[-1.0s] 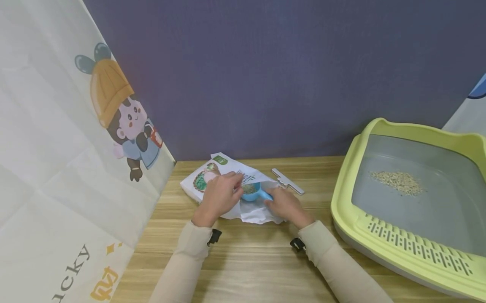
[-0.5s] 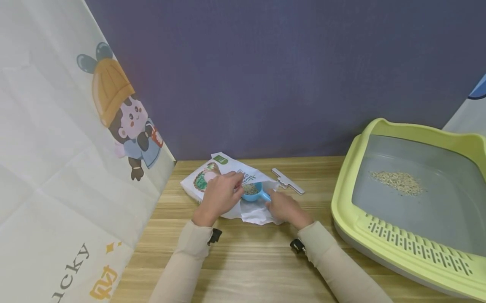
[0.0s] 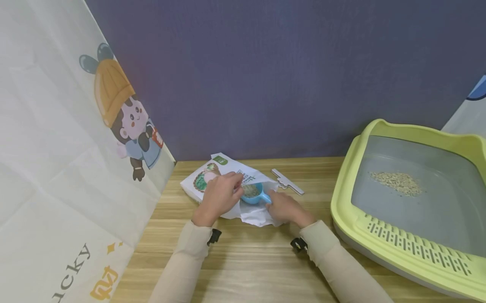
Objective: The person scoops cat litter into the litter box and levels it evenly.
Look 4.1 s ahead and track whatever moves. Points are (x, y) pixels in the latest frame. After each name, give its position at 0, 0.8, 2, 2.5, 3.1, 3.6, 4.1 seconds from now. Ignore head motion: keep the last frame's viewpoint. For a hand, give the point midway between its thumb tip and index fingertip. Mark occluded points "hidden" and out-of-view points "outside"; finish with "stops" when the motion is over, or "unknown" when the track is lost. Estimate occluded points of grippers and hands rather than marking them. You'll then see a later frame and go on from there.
blue plastic scoop: (254, 194) (259, 196) (270, 194) (278, 193) (287, 182) (295, 164) (304, 154)
right hand: (270, 203) (280, 204) (298, 199) (310, 197) (321, 191) (324, 178) (330, 171)

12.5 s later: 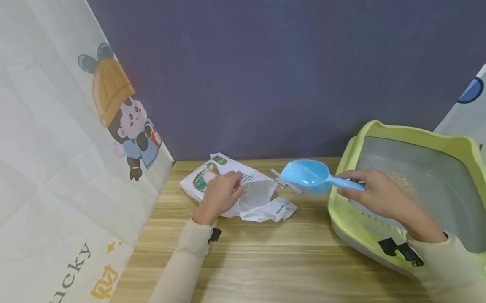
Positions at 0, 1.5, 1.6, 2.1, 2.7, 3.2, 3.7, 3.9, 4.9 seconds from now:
blue plastic scoop: (309, 176) (274, 188) (273, 187) (265, 184) (261, 183) (259, 182) stops
left hand: (238, 189) (248, 180) stops
right hand: (341, 186) (289, 185) (288, 184) (280, 184) (275, 183) (268, 183) stops

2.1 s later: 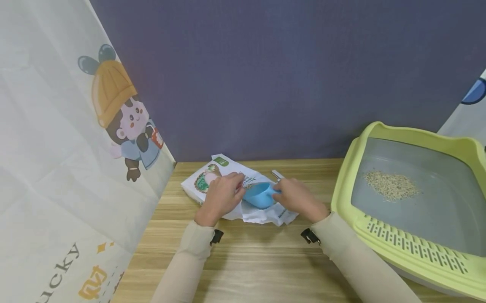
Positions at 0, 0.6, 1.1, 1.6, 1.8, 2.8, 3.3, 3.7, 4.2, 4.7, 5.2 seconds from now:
right hand: (275, 196) (270, 195) (263, 194) (262, 195) (263, 197) (262, 196) (260, 193) (260, 195) (261, 198) (262, 199) (265, 201)

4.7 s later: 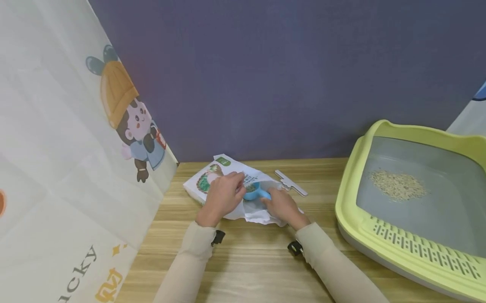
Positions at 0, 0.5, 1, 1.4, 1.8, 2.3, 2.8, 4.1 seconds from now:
blue plastic scoop: (254, 192) (255, 192) (258, 192) (262, 192) (265, 192) (270, 192) (275, 192) (286, 189)
right hand: (266, 200) (269, 201) (276, 198) (283, 197) (291, 198) (298, 199) (307, 199) (325, 197)

